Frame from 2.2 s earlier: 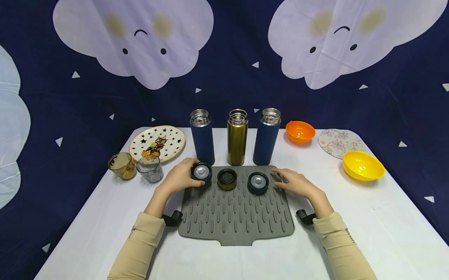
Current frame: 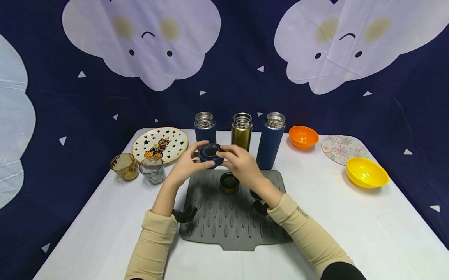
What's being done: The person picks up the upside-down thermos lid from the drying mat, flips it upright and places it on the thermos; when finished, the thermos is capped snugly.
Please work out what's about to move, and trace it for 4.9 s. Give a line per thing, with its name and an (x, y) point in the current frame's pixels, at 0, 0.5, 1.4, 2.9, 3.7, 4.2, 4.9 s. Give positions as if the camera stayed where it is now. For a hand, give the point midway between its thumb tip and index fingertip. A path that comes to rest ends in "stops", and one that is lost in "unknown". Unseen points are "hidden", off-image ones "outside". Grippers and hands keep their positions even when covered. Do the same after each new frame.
navy blue thermos lid: (210, 154) (198, 139) (202, 115) stops
left hand: (211, 152) (201, 137) (205, 112) (200, 115) stops
right hand: (219, 159) (215, 145) (207, 129) stops

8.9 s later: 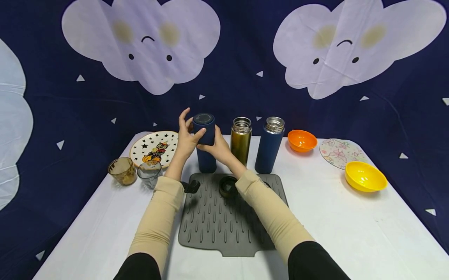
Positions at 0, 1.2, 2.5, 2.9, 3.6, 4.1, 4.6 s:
gold thermos lid: (228, 187) (228, 187) (229, 187) (229, 186) (234, 164) (236, 160) (236, 161)
left hand: (197, 119) (198, 126) (232, 184) (232, 184) (236, 163) (239, 159) (238, 157)
right hand: (206, 133) (244, 154) (274, 182) (273, 183) (267, 169) (246, 160) (245, 160)

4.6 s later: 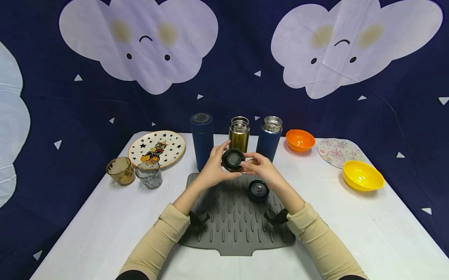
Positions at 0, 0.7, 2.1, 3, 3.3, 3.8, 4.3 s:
gold thermos lid: (234, 160) (233, 159) (241, 119) stops
left hand: (236, 156) (234, 156) (243, 115) (238, 119) (235, 119) (236, 117) (239, 119)
right hand: (243, 159) (241, 164) (242, 134) stops

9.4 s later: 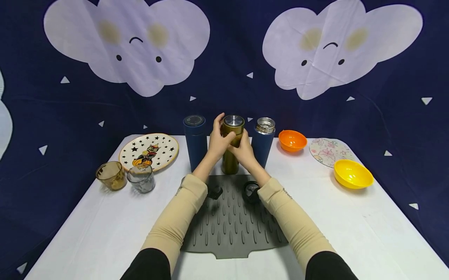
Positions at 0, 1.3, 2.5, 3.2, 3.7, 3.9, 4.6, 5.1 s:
navy blue thermos lid: (251, 191) (251, 191) (251, 191) (253, 191) (253, 183) (253, 173) (252, 164) (252, 164)
left hand: (230, 122) (231, 120) (255, 170) (254, 188) (256, 183) (255, 173) (253, 164) (253, 163)
right hand: (234, 135) (233, 134) (270, 183) (270, 192) (271, 193) (271, 193) (265, 163) (263, 165)

